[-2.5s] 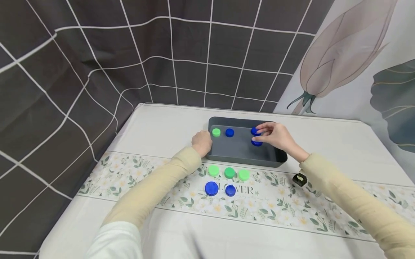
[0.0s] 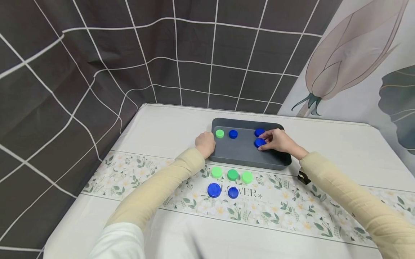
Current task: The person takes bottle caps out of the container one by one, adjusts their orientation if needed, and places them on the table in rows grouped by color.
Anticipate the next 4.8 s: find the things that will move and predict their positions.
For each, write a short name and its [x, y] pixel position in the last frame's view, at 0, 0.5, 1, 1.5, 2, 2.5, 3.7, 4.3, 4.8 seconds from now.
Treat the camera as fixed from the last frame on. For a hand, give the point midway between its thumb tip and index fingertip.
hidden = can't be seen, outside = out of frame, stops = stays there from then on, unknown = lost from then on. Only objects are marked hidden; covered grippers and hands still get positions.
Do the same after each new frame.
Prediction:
large blue bottle cap: [260, 142] [259, 142] [260, 142] [260, 141] [259, 145] [256, 155] [249, 190] stops
right hand: [263, 144] [262, 143] [263, 143] [263, 143] [261, 147] [258, 158] [251, 194] [251, 198] [251, 198]

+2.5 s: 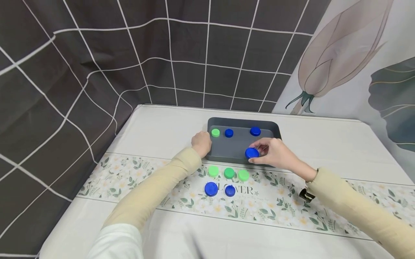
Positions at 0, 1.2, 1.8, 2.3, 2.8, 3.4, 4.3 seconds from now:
large blue bottle cap: [252, 153] [245, 188] [245, 191] stops
right hand: [254, 156] [247, 192] [247, 195] [247, 195] [247, 195] [241, 177] [228, 141]

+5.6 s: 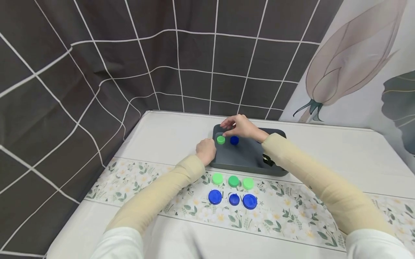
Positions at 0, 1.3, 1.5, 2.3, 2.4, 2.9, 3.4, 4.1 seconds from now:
light green bottle cap: [221, 140] [220, 139] [220, 139] [220, 138] [220, 138] [220, 136] [222, 135] [229, 134]
right hand: [225, 131] [222, 140] [222, 140] [222, 140] [222, 140] [221, 139] [225, 137] [231, 135]

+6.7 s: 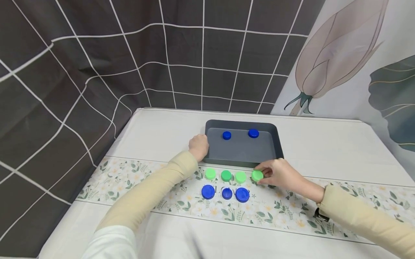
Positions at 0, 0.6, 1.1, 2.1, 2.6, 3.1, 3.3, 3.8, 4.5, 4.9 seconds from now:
right hand: [260, 178] [259, 182] [259, 182] [258, 165] [249, 146] [239, 134] [235, 131] [228, 123] stops

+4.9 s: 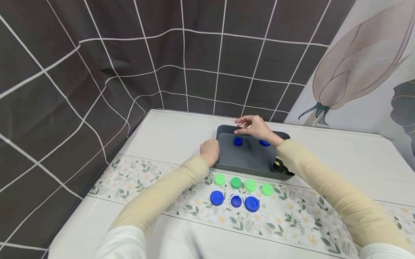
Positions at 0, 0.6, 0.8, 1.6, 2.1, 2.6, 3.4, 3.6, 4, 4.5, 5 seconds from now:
small blue bottle cap: [238, 142] [238, 141] [238, 141] [238, 142] [240, 141] [240, 135] [247, 133] [248, 137] [255, 147] [267, 167] [272, 188]
right hand: [238, 128] [240, 139] [241, 141] [241, 143] [243, 142] [243, 137] [249, 136] [251, 140] [258, 150] [271, 171] [276, 192]

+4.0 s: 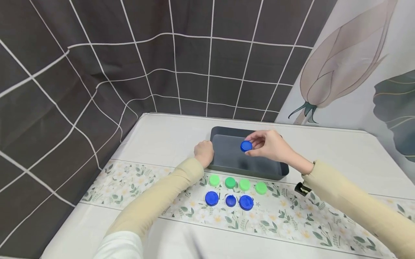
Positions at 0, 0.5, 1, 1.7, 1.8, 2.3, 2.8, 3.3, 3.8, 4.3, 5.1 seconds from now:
small blue bottle cap: [246, 146] [258, 166] [264, 186] [265, 205] stops
right hand: [249, 149] [262, 170] [268, 189] [267, 209] [267, 210] [267, 210] [267, 197] [262, 163] [257, 140] [254, 127] [261, 137]

